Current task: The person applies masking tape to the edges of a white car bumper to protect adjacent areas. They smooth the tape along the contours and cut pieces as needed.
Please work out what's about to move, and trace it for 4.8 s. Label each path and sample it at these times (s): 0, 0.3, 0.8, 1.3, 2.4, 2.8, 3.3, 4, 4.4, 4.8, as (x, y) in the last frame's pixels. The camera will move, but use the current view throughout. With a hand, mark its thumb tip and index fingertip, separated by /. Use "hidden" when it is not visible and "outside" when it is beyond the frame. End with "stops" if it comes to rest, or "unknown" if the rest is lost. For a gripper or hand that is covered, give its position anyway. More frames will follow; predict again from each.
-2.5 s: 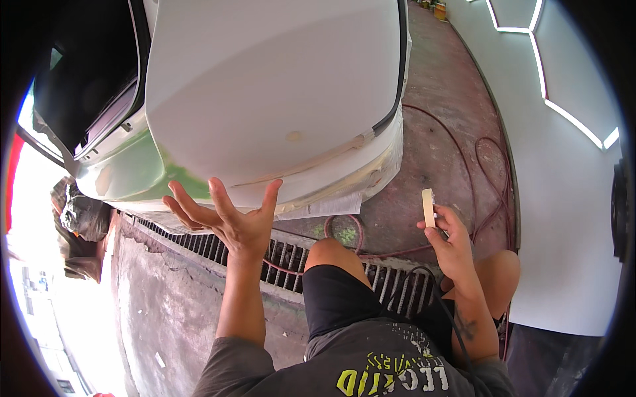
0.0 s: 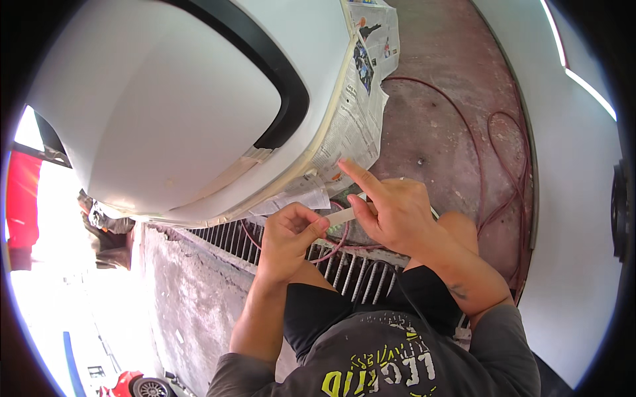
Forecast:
roll of cream masking tape: hidden hidden (374, 141) (347, 122) (345, 117) (347, 121) (344, 118) stops
short strip of masking tape: (341, 216) (373, 196) (307, 166) (305, 155) (291, 144) stops
left hand: (327, 219)/(321, 222) (353, 203)/(346, 207) (292, 190)/(282, 192) (295, 177)/(296, 171) (284, 166)/(281, 160) (281, 166)/(278, 158) (283, 166)/(280, 160) (282, 165)/(277, 158) (278, 164)/(276, 156) (273, 161)/(275, 156)
right hand: (356, 199)/(347, 160) (383, 166)/(377, 134) (343, 171)/(345, 180) (313, 140)/(313, 149) (306, 127)/(310, 139) (304, 133)/(307, 141) (302, 133)/(306, 143) (300, 133)/(305, 142) (298, 130)/(299, 137) (298, 129)/(297, 137)

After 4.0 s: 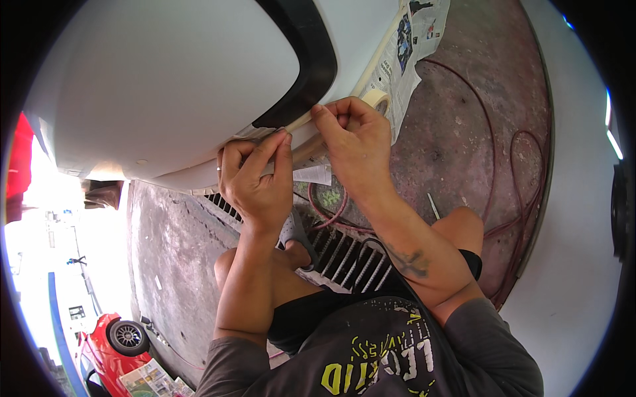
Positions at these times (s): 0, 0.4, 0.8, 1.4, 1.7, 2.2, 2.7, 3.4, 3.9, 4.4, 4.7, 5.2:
roll of cream masking tape: (376, 102) (372, 101) (370, 105) (432, 178) (435, 169) (441, 166) (442, 163) (441, 161) (443, 160) (440, 159) (437, 156) (395, 180)
left hand: (286, 141)/(282, 134) (281, 139)/(281, 132) (276, 135)/(279, 132) (288, 122)/(262, 98) (282, 115)/(240, 88) (285, 109)/(278, 63) (289, 101)/(367, 46) (250, 129)/(318, 79) (259, 128)/(272, 70) (282, 109)/(298, 44) (286, 116)/(295, 44) (264, 141)/(242, 91)
right hand: (316, 108)/(320, 119) (314, 105)/(314, 112) (314, 104)/(311, 112) (409, 164)/(403, 166) (411, 159)/(405, 161) (417, 157)/(412, 157) (419, 152)/(412, 154) (421, 150)/(413, 151) (421, 151)/(415, 155) (416, 151)/(410, 155) (416, 151)/(410, 151) (394, 162)/(403, 145)

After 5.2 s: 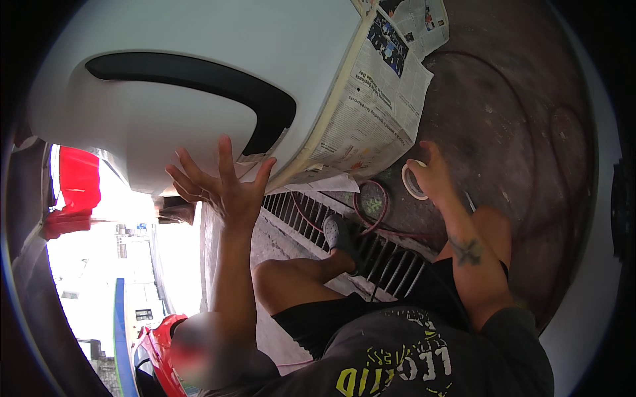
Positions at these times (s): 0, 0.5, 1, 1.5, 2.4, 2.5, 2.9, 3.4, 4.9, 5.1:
roll of cream masking tape: (414, 181) (390, 168) (364, 184) (381, 203) (377, 227) (373, 231) (365, 239) hidden hidden hidden
short strip of masking tape: hidden hidden hidden hidden hidden hidden hidden (329, 192) (276, 130) (276, 129)
left hand: (269, 162)/(228, 136) (253, 178)/(233, 170) (352, 212)/(340, 182) (369, 223)/(364, 201) (361, 231)/(359, 213) (356, 231)/(355, 218) (355, 240)/(351, 231) (315, 197)/(312, 198) (256, 155)/(268, 147) (254, 154)/(265, 146)
right hand: (409, 163)/(421, 145) (384, 183)/(384, 167) (365, 214)/(360, 199) (375, 230)/(375, 215) (376, 253)/(376, 239) (372, 255)/(372, 241) (367, 259)/(361, 240) (321, 184)/(299, 162) (263, 139)/(275, 144) (263, 136)/(275, 140)

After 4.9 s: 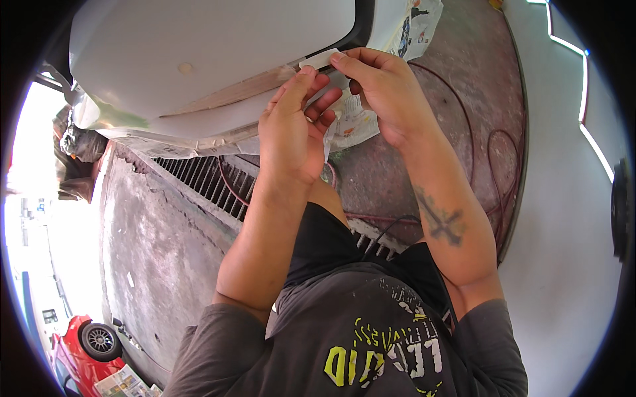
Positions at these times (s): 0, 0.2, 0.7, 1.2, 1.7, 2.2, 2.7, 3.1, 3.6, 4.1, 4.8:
left hand: (306, 70)/(311, 71) (302, 69)/(309, 68) (304, 65)/(307, 66) (304, 64)/(308, 68) (303, 64)/(304, 70) (296, 64)/(299, 74) (310, 95)/(296, 69) (326, 98)/(303, 62) (345, 101)/(321, 54) (283, 117)/(295, 65) (306, 106)/(329, 50)
right hand: (334, 55)/(332, 69) (333, 53)/(331, 65) (334, 50)/(331, 63) (331, 51)/(329, 64) (329, 50)/(330, 64) (337, 57)/(348, 76) (409, 153)/(418, 170) (410, 155)/(418, 172) (406, 151)/(415, 168) stops

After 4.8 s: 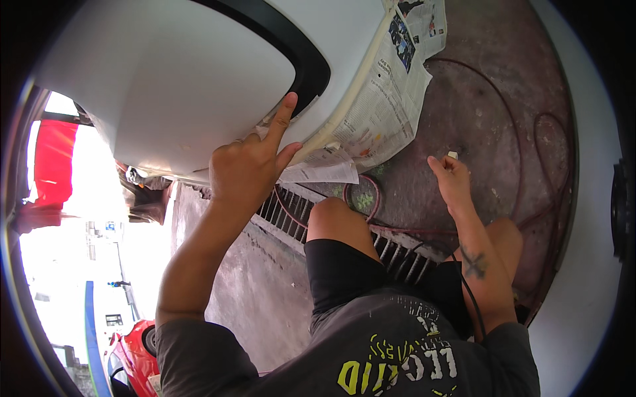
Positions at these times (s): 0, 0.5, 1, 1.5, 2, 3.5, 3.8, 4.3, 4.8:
roll of cream masking tape: (452, 156) (432, 176) (406, 130) (365, 127) (386, 191) (369, 172) (409, 129) (468, 66) hidden
short strip of masking tape: hidden hidden hidden hidden hidden (355, 183) (352, 182) (302, 115) (307, 104)
left hand: (298, 146)/(295, 95) (296, 156)/(294, 109) (320, 161)/(310, 156) (355, 176)/(335, 139) (377, 215)/(365, 189) (340, 187)/(337, 187) (335, 185)/(331, 186) (287, 137)/(289, 139) (294, 118)/(302, 118)
right hand: (430, 159)/(442, 176) (421, 180)/(432, 159) (401, 164)/(399, 142) (366, 177)/(360, 147) (381, 222)/(379, 207) (373, 166)/(366, 144) (366, 164)/(359, 143) (435, 76)/(433, 78) (310, 109)/(319, 114)

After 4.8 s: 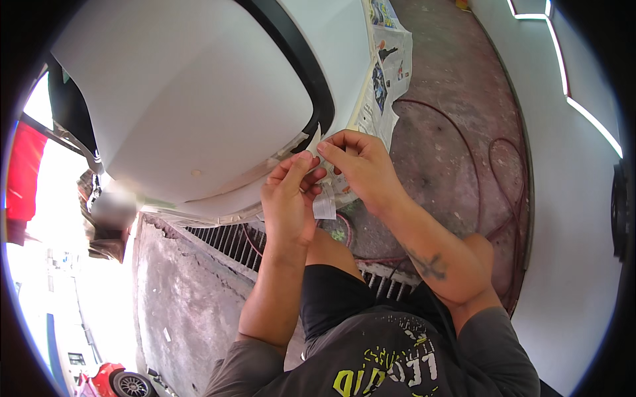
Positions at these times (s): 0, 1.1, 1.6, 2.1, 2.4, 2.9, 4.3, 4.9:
short strip of masking tape: (314, 142) (317, 127) stops
left hand: (301, 154)/(305, 155) (292, 171)/(295, 163) (301, 167)/(298, 155) (308, 169)/(306, 151) (300, 158)/(296, 151) (301, 146)/(301, 138) (298, 148)/(302, 139) (294, 146)/(298, 139)
right hand: (320, 146)/(323, 152) (318, 129)/(319, 140) (315, 130)/(318, 138) (315, 127)/(314, 137) stops

